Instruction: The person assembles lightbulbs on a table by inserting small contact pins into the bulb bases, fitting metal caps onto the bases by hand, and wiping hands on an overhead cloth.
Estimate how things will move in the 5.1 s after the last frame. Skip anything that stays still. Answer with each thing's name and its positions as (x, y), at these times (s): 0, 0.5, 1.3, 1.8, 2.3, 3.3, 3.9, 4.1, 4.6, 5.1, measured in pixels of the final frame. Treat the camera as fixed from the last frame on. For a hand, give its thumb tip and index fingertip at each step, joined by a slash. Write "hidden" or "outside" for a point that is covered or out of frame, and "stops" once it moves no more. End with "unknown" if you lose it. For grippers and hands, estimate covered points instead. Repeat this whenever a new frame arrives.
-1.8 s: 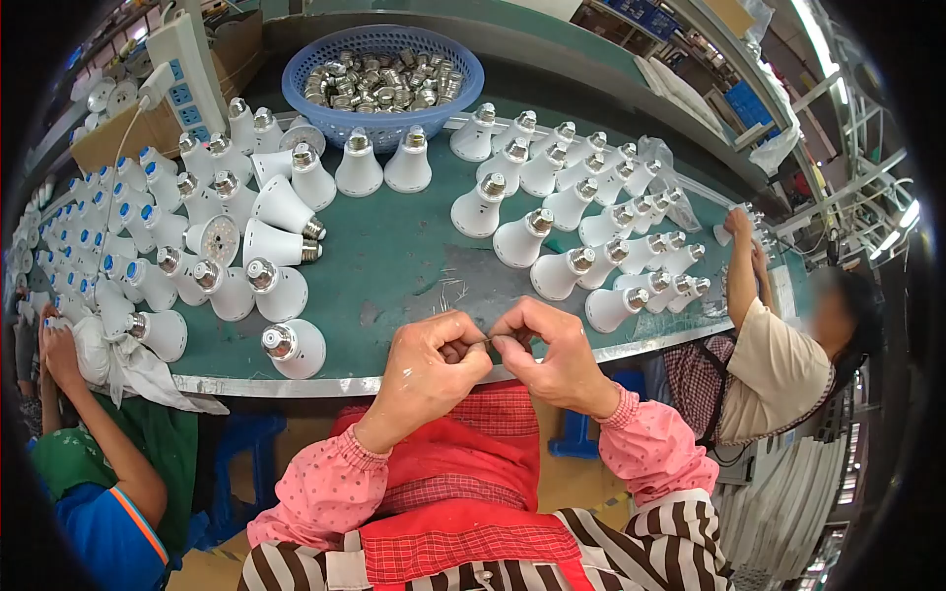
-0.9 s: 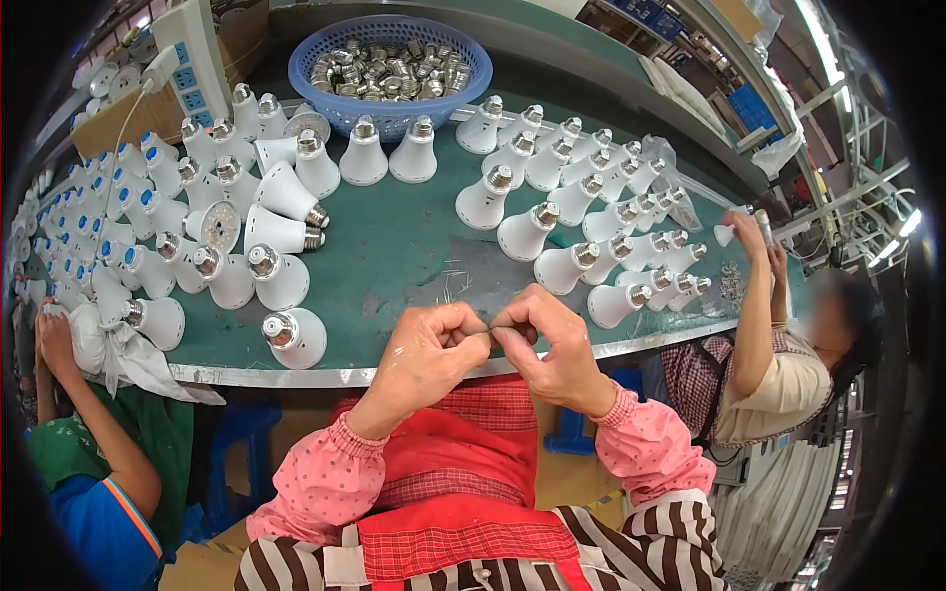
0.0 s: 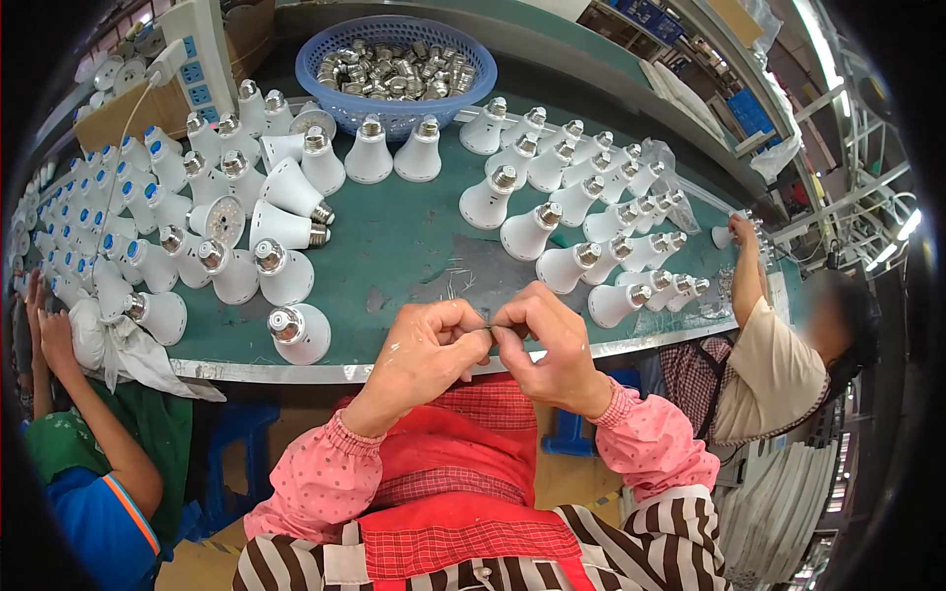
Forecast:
white LED bulb with metal cap: (418, 152) (418, 152) (527, 299) (525, 298) (523, 297) (524, 299) (524, 296) (554, 292) (589, 280) (577, 277)
thin metal contact pin: (489, 327) (515, 284) (563, 283) (546, 278) (541, 280) (538, 278) hidden hidden hidden hidden
left hand: (486, 337)/(487, 344) (440, 170)/(409, 151) (532, 309)/(533, 271) (526, 311)/(530, 271) (526, 314)/(528, 273) (526, 313)/(528, 273) (529, 309)/(529, 269) (559, 303)/(560, 265) (584, 304)/(584, 263) (506, 373)/(494, 375)
right hand: (501, 332)/(504, 325) (522, 291)/(528, 285) (569, 295)/(577, 285) (558, 285)/(564, 277) (555, 291)/(560, 279) (544, 274)/(551, 274) (565, 287)/(564, 287) (572, 315)/(571, 302) (620, 289)/(620, 283) (466, 259)/(467, 252)

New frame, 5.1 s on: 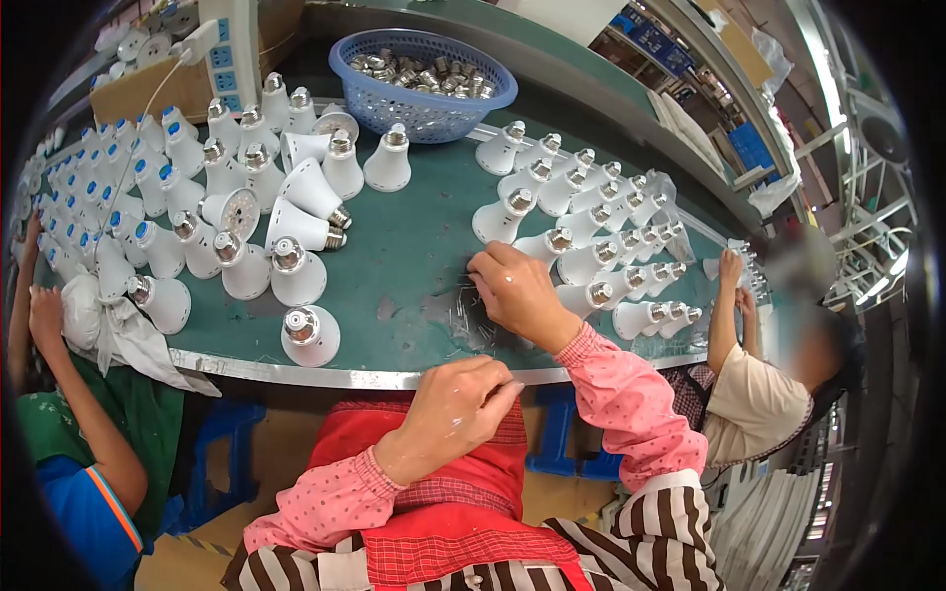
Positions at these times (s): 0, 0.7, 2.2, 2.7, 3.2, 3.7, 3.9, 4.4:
thin metal contact pin: hidden (483, 300) (503, 350) (501, 334) (498, 346) (504, 335) (519, 314) (541, 310)
left hand: (513, 387)/(501, 389) (475, 309)/(473, 305) (492, 357)/(488, 363) (488, 345)/(489, 351) (490, 354)/(486, 359) (498, 347)/(493, 354) (504, 242)/(490, 242) (508, 153)/(489, 135)
right hand: (477, 276)/(479, 269) (498, 312)/(499, 300) (510, 356)/(515, 346) (516, 350)/(517, 336) (512, 350)/(513, 341) (516, 339)/(522, 335) (522, 322)/(530, 317) (546, 318)/(545, 314)

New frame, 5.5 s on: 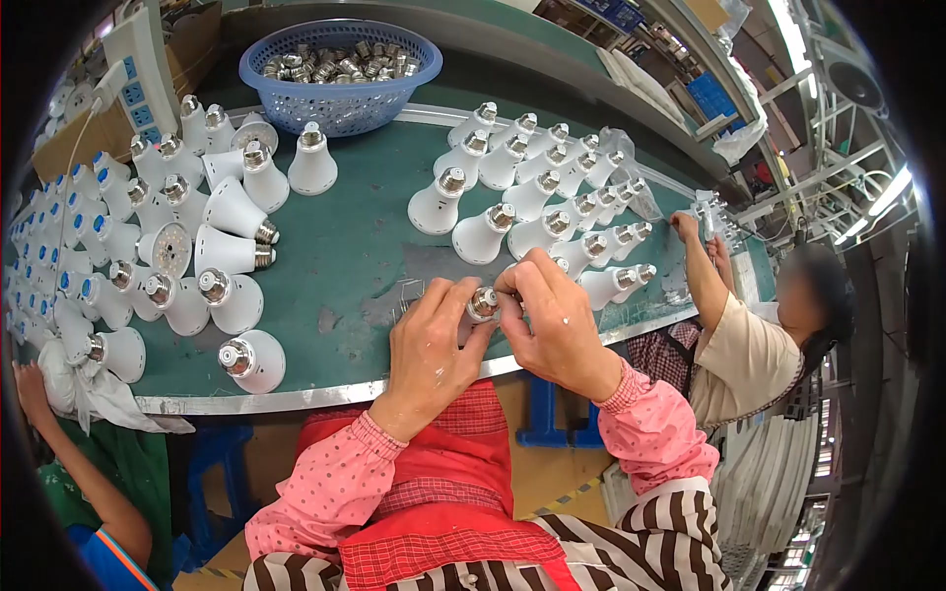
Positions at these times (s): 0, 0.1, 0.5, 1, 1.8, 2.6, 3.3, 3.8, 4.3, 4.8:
white LED bulb with metal cap: (476, 313) (476, 313) (475, 314) (476, 313) (475, 313) (500, 275) stops
thin metal contact pin: hidden hidden hidden hidden hidden hidden hidden hidden (435, 318) (436, 340)
left hand: (486, 326)/(476, 286) (485, 326)/(476, 285) (483, 326)/(472, 288) (481, 327)/(471, 288) (481, 327)/(469, 288) (502, 319)/(497, 284) (418, 366)/(416, 357) (411, 363)/(408, 355) (422, 330)/(425, 318) (428, 351)/(422, 356)
right hand: (509, 298)/(510, 289) (508, 297)/(508, 289) (505, 299)/(509, 289) (505, 302)/(500, 290) (485, 295)/(493, 286) (520, 290)/(519, 280) (437, 297)/(433, 289) (426, 289)/(426, 281) (451, 326)/(452, 315) (455, 345)/(453, 338)

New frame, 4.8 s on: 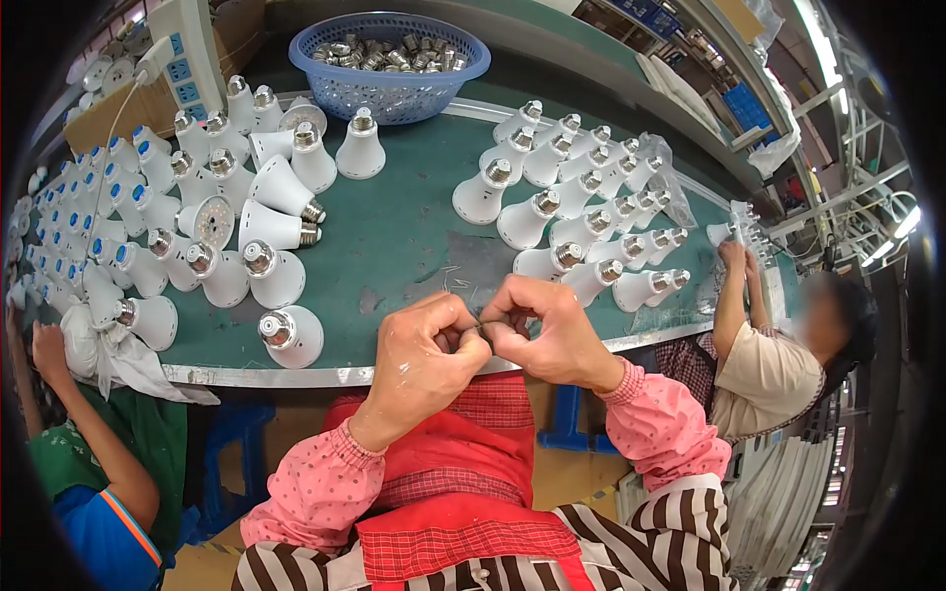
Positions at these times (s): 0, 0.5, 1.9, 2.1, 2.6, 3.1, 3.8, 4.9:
white LED bulb with metal cap: (517, 124) (517, 124) (517, 124) (517, 124) (517, 124) (517, 124) (500, 112) (522, 303)
thin metal contact pin: (479, 325) (477, 357) (498, 333) (498, 331) (497, 333) (494, 308) (515, 297) (542, 286)
left hand: (470, 335)/(464, 340) (455, 339)/(448, 341) (488, 343)/(486, 349) (488, 342)/(485, 350) (489, 340)/(481, 349) (498, 127)/(494, 101) (509, 123)/(499, 86) (522, 315)/(529, 273)
right hand: (497, 331)/(495, 325) (499, 378)/(498, 370) (512, 336)/(514, 330) (512, 335)/(515, 328) (516, 340)/(513, 330) (502, 316)/(508, 311) (519, 302)/(522, 300) (554, 292)/(557, 282)

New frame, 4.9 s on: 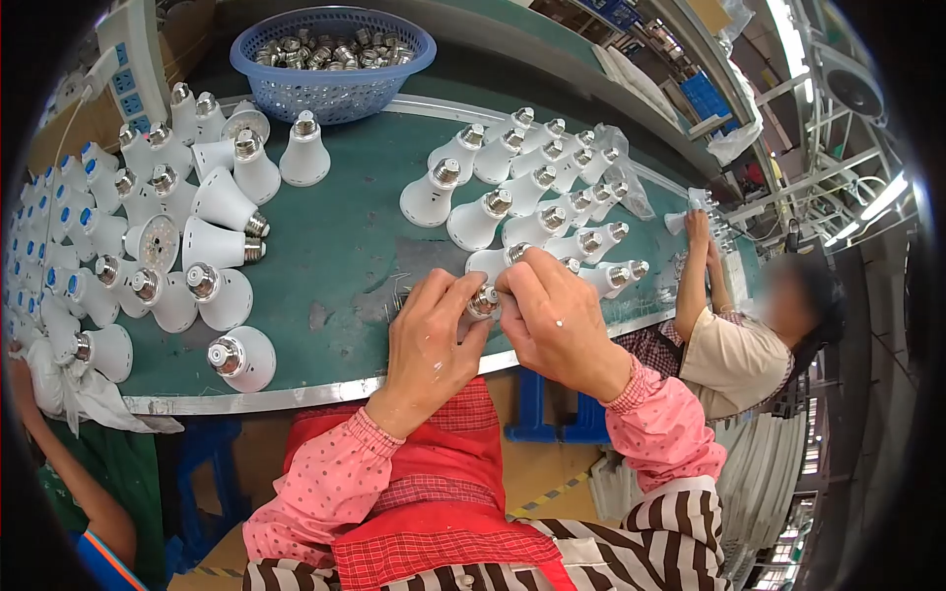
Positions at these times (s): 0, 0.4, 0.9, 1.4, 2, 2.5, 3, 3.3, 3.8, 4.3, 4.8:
white LED bulb with metal cap: (476, 310) (476, 311) (477, 310) (477, 307) (487, 287) (461, 271) stops
thin metal contact pin: hidden hidden hidden hidden hidden hidden hidden hidden (444, 327) (439, 348) (439, 360)
left hand: (477, 321)/(482, 278) (476, 321)/(479, 279) (476, 324)/(479, 281) (476, 324)/(477, 282) (490, 302)/(487, 261) (410, 300)/(408, 265) (381, 321)/(382, 302) (383, 323)/(387, 306) (429, 338)/(431, 333) (428, 354)/(421, 355) (427, 366)/(421, 372)
right hand: (508, 298)/(511, 288) (506, 299)/(509, 287) (504, 297)/(508, 286) (491, 282)/(499, 285) (526, 284)/(521, 286) (471, 331)/(471, 320) (450, 317)/(446, 309) (454, 314)/(453, 306) (457, 340)/(461, 330) (455, 353)/(460, 346) (452, 363)/(457, 354)

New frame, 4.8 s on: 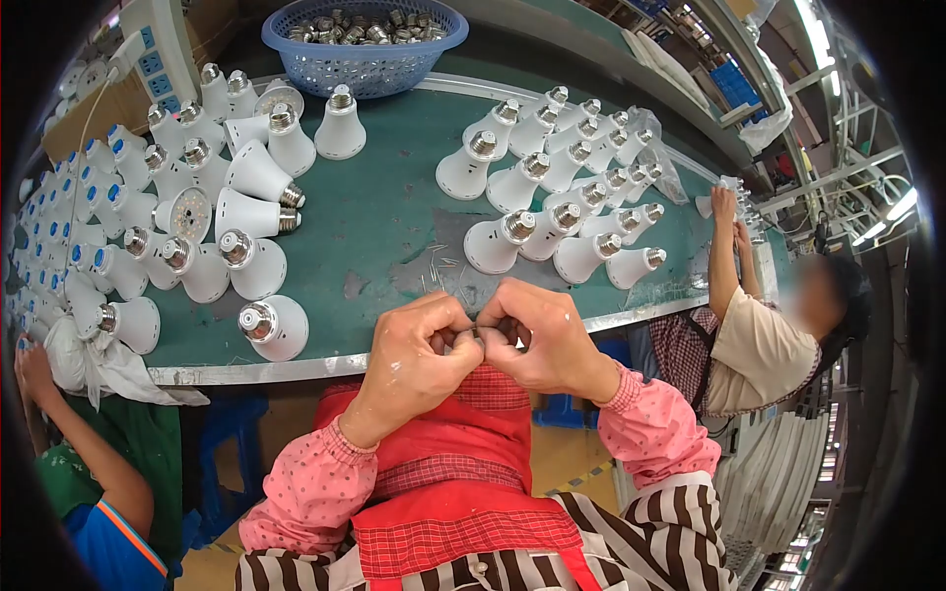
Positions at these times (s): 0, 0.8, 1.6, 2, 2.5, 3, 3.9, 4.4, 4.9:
white LED bulb with metal cap: (494, 129) (494, 129) (494, 129) (494, 129) (494, 129) (494, 129) (494, 284) (522, 310) (521, 311)
thin metal contact pin: (476, 329) (491, 334) (497, 323) (496, 322) (493, 320) (485, 310) (541, 291) (549, 293) (540, 292)
left hand: (464, 336)/(457, 341) (479, 341)/(471, 347) (490, 332)/(491, 341) (485, 332)/(485, 339) (484, 329)/(482, 338) (493, 147)/(474, 114) (516, 290)/(521, 243) (535, 316)/(538, 280) (535, 319)/(531, 283)
right hand: (489, 334)/(495, 324) (500, 336)/(508, 331) (506, 329)/(511, 322) (509, 331)/(513, 323) (511, 328)/(514, 320) (493, 316)/(500, 310) (545, 297)/(548, 295) (558, 298)/(567, 294) (551, 305)/(558, 291)

